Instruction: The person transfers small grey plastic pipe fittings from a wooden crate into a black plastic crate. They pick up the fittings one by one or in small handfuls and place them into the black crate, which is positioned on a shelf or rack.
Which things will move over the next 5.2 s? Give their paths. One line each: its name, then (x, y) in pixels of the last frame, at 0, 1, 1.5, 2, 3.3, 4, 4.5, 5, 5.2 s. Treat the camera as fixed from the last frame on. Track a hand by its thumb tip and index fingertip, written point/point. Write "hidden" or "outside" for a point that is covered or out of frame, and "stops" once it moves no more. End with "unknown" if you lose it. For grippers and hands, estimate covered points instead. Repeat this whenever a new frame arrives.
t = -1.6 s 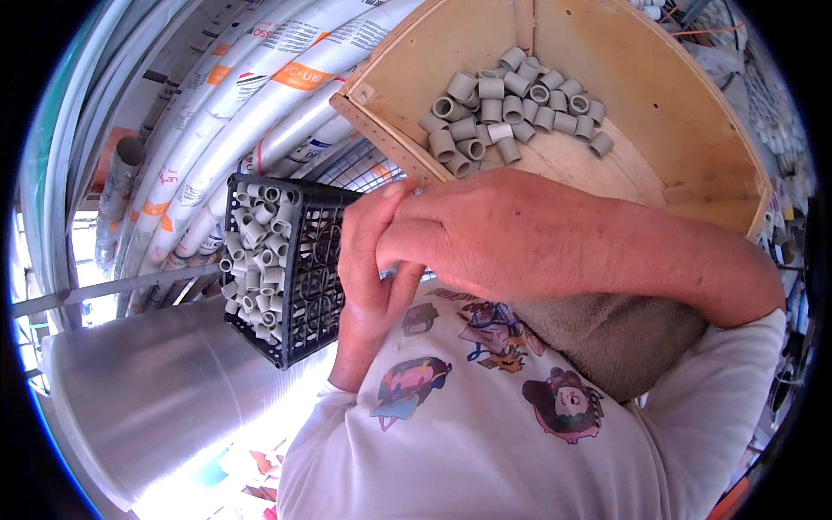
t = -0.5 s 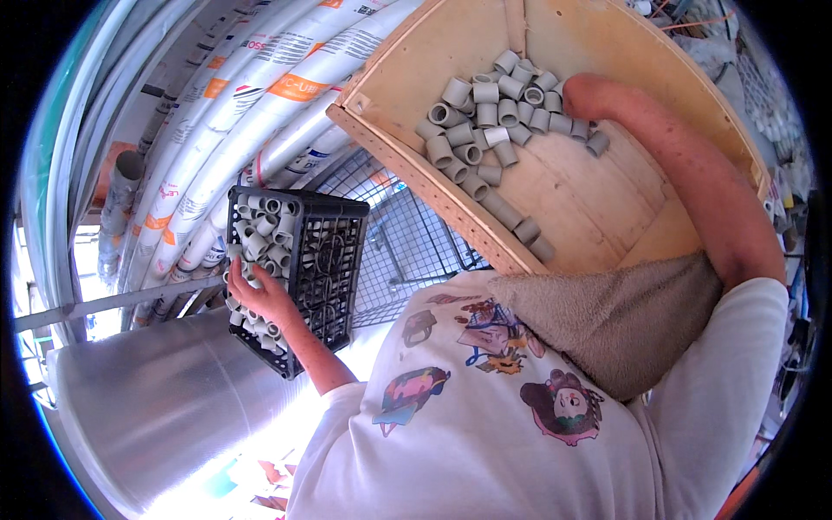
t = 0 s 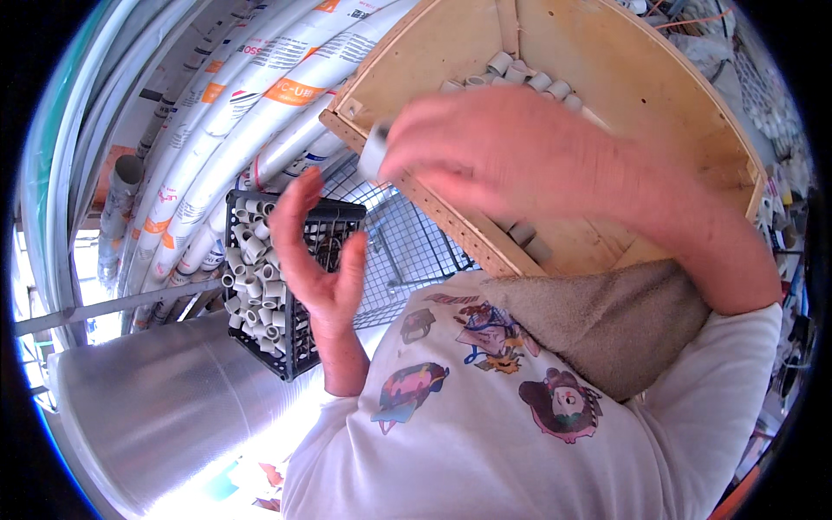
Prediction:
grey plastic pipe coupling: (376, 153) (250, 288) hidden hidden hidden hidden hidden hidden hidden
grey plastic pipe coupling: hidden (504, 87) (501, 65) (343, 121) hidden hidden hidden hidden hidden
left hand: (362, 226)/(300, 184) (253, 284)/(241, 275) (261, 248)/(248, 234) (354, 204)/(276, 173) (272, 254)/(247, 248) (283, 237)/(255, 225) (255, 231)/(224, 228) (251, 230)/(236, 227) (238, 258)/(224, 257)
right hand: (433, 177)/(412, 165) (519, 100)/(505, 86) (504, 76)/(498, 66) (417, 177)/(381, 146) (436, 270)/(409, 255) (436, 266)/(415, 253) stops

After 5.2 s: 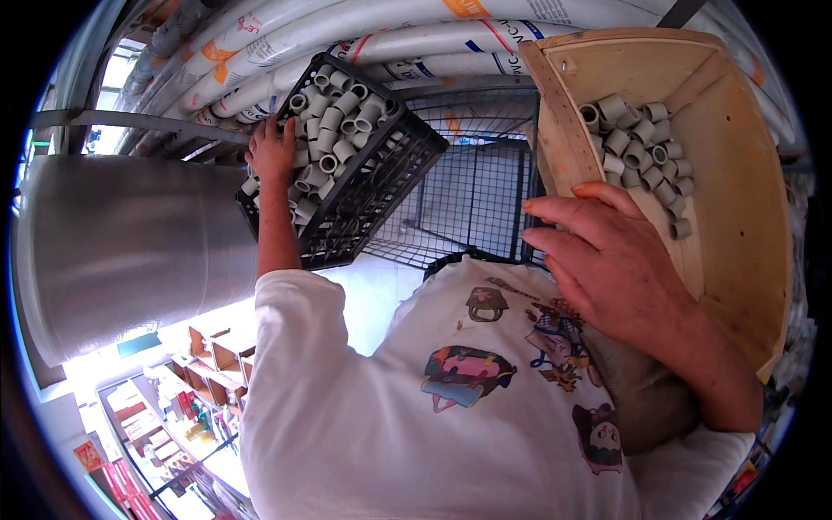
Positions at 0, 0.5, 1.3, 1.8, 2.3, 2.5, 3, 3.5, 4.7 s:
grey plastic pipe coupling: (611, 108) (611, 108) (611, 108) (611, 108) (608, 110) (627, 134) (613, 98) (327, 87) hidden
grey plastic pipe coupling: (589, 117) (589, 117) (589, 117) (589, 117) (589, 117) (589, 117) (589, 117) (589, 117) (570, 115)
left hand: (290, 124)/(273, 116) (275, 153)/(261, 149) (272, 191)/(264, 189) (277, 165)/(263, 157) (426, 110)/(423, 86) (515, 100)/(521, 66) (562, 104)/(543, 44) (334, 83)/(328, 72) (525, 110)/(514, 49)
right hand: (558, 260)/(542, 236) (548, 265)/(547, 251) (646, 137)/(636, 120) (612, 118)/(609, 118) (610, 113)/(610, 112) (621, 122)/(621, 123) (579, 122)/(566, 109) (608, 109)/(597, 110) (607, 131)/(592, 116)

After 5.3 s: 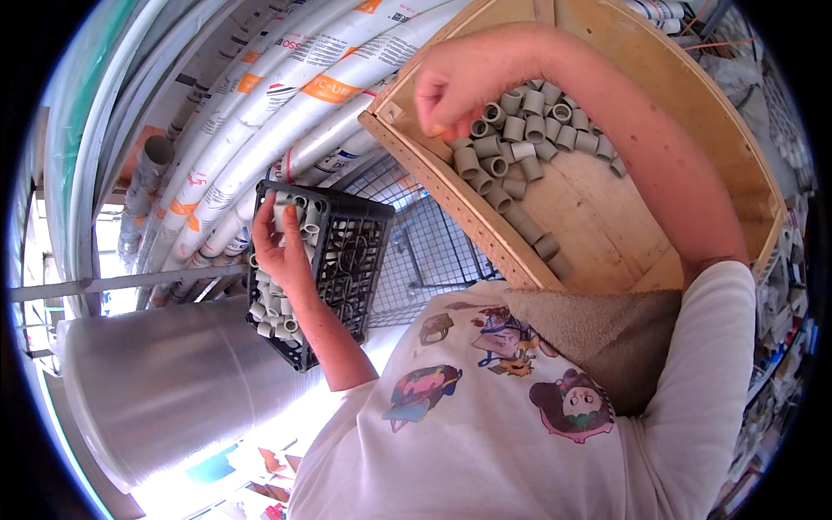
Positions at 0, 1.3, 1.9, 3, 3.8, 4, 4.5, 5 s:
grey plastic pipe coupling: (493, 114) (359, 189) (258, 226) hidden hidden hidden hidden hidden
grey plastic pipe coupling: hidden hidden hidden (365, 181) (276, 244) hidden hidden hidden
grey plastic pipe coupling: hidden hidden hidden hidden (484, 148) (484, 148) (485, 143) (396, 138)
left hand: (292, 208)/(275, 196) (358, 208)/(328, 159) (267, 218)/(248, 210) (344, 195)/(318, 153) (281, 237)/(268, 226) (289, 231)/(272, 220) (301, 235)/(282, 222) (328, 201)/(296, 167)
right hand: (440, 130)/(443, 131) (395, 180)/(398, 170) (470, 126)/(475, 130) (401, 170)/(399, 155) (483, 129)/(481, 132) (492, 147)/(485, 146) (485, 134)/(486, 136) (410, 128)/(423, 127)

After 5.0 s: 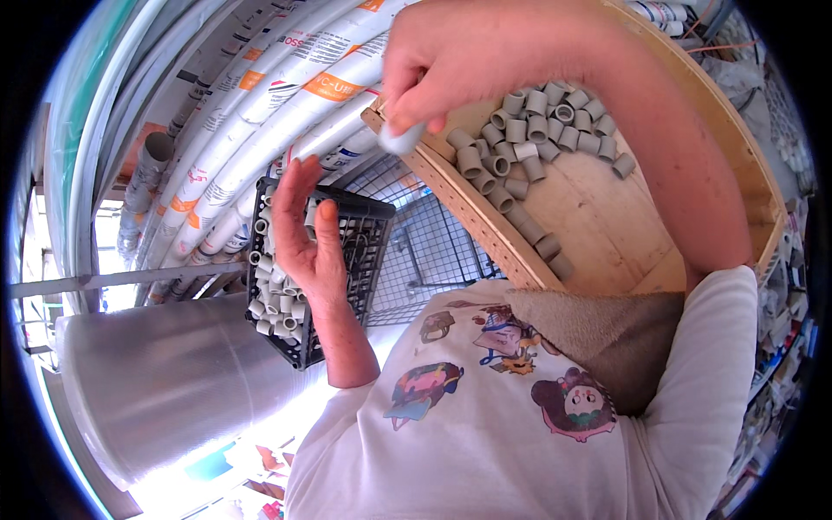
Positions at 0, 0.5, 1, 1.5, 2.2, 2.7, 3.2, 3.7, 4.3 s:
grey plastic pipe coupling: (400, 136) (329, 209) (273, 241) hidden hidden hidden hidden hidden hidden
grey plastic pipe coupling: (469, 161) (469, 161) (469, 161) (468, 161) (358, 201) (262, 200) hidden hidden hidden
grey plastic pipe coupling: (460, 139) (460, 139) (460, 139) (460, 139) (460, 139) (460, 139) (460, 139) (452, 131) (446, 227)
left hand: (330, 199)/(297, 164) (335, 209)/(314, 179) (277, 249)/(263, 240) (301, 210)/(288, 192) (383, 212)/(332, 163) (271, 201)/(252, 190) (273, 223)/(254, 217) (305, 189)/(289, 168) (467, 254)/(436, 188)
right hand: (414, 126)/(428, 126) (385, 181)/(381, 179) (478, 159)/(483, 144) (485, 150)/(491, 150) (390, 175)/(401, 166) (442, 132)/(460, 133) (479, 145)/(478, 135) (474, 114)/(479, 116) (480, 203)/(490, 193)

